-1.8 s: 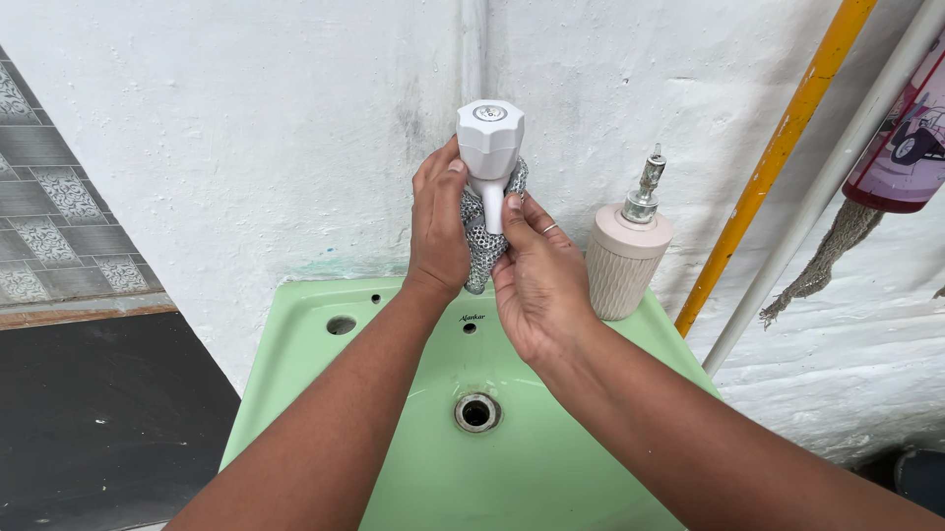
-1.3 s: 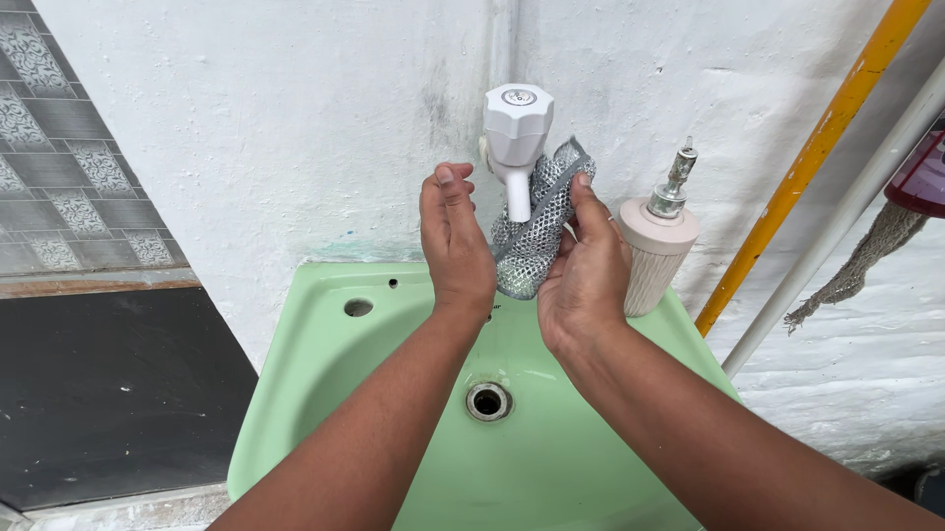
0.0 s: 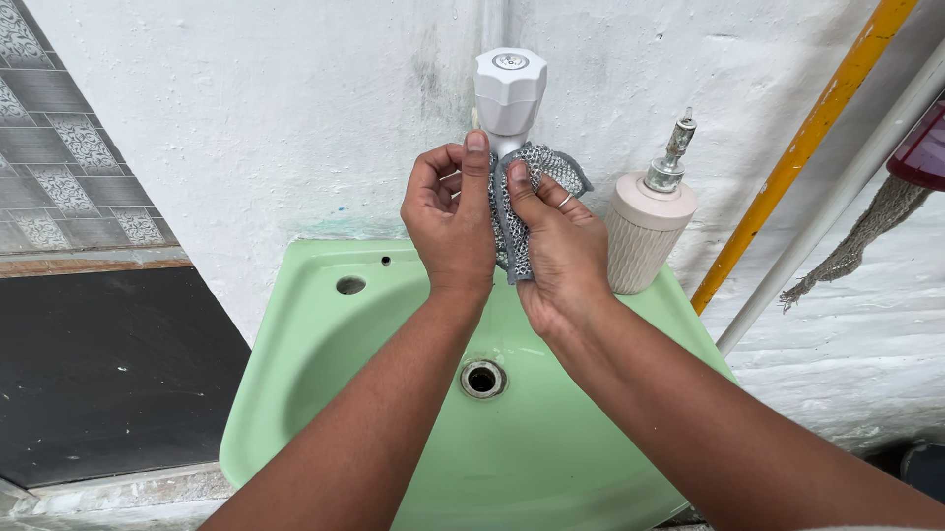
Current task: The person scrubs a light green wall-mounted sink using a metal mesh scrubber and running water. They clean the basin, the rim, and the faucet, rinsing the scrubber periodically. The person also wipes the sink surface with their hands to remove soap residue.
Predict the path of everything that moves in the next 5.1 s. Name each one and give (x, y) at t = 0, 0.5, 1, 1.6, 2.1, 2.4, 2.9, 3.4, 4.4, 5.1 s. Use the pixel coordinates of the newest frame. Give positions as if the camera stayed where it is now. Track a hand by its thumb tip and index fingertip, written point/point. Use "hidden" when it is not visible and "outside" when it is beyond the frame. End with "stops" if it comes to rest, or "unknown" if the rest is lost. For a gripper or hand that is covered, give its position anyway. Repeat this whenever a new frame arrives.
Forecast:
silver metal mesh scrubber cloth: (523, 204) (520, 211) (523, 214) (522, 120) (528, 123) (542, 135) (535, 224) (532, 200) (544, 177) (518, 299)
left hand: (476, 143)/(477, 161) (492, 154)/(482, 165) (506, 172)/(492, 176) (451, 163)/(453, 171) (478, 164)/(477, 174) (477, 169)/(486, 174) (469, 181)/(479, 212) (488, 188)/(498, 187) (502, 208)/(499, 164) (501, 308)/(493, 304)
right hand: (521, 172)/(514, 172) (530, 170)/(520, 178) (535, 166)/(522, 174) (470, 134)/(549, 61) (483, 139)/(543, 69) (543, 114)/(551, 79) (554, 159)/(538, 178) (521, 153)/(503, 171) (540, 197)/(487, 196) (522, 241)/(500, 259)

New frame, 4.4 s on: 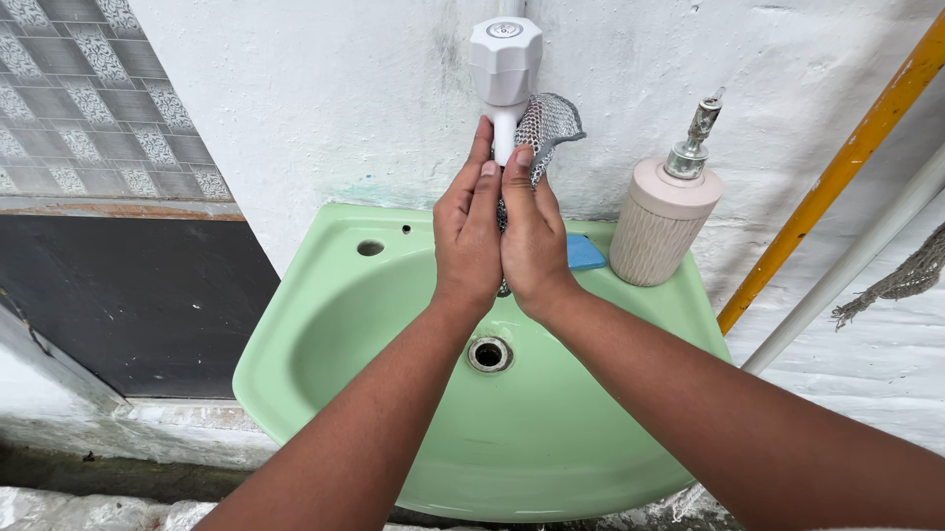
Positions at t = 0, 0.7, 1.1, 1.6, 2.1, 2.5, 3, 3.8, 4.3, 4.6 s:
silver metal mesh scrubber cloth: (537, 140) (510, 263) (473, 300) (435, 280) (368, 238) (398, 230) (499, 225) (480, 237) (530, 236) (418, 245)
left hand: (491, 168)/(496, 126) (489, 269)/(487, 267) (426, 265)/(434, 246) (396, 279)/(387, 269) (353, 269)/(345, 221) (349, 266)/(344, 222) stops
right hand: (527, 157)/(486, 158) (518, 206)/(498, 224) (504, 259)/(497, 226) (460, 255)/(477, 251) (350, 270)/(360, 247) (367, 267)/(393, 227) (471, 246)/(500, 214) (443, 246)/(461, 217) (533, 265)/(532, 223) (439, 287)/(405, 241)

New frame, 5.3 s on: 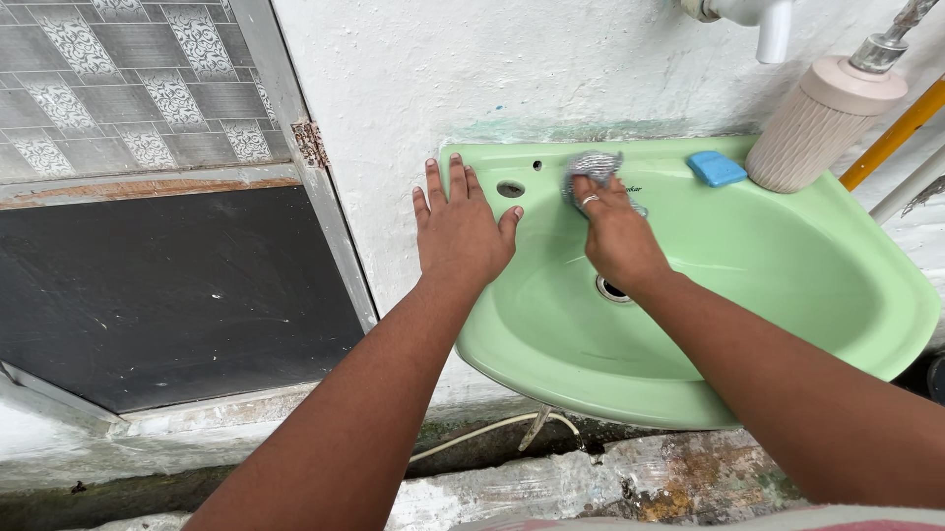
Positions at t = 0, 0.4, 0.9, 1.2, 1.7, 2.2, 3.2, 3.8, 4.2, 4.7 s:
silver metal mesh scrubber cloth: (594, 176) (628, 169) (589, 180) (649, 174) (538, 311) (566, 335) (823, 289) (909, 269) (874, 345) (891, 275)
left hand: (516, 212)/(461, 169) (520, 215)/(461, 168) (524, 217)/(463, 169) (527, 230)/(461, 167) (527, 215)/(464, 171) (527, 233)/(508, 224) (574, 347)/(531, 383) (566, 348)/(529, 375) (570, 352)/(529, 380) (572, 363)/(534, 389)
right hand: (599, 218)/(577, 177) (624, 215)/(617, 177) (586, 223)/(580, 184) (634, 209)/(637, 172) (534, 289)/(531, 278) (546, 349)/(584, 390) (793, 319)/(798, 332) (880, 291)/(872, 270) (864, 383)/(837, 356) (898, 324)/(867, 300)

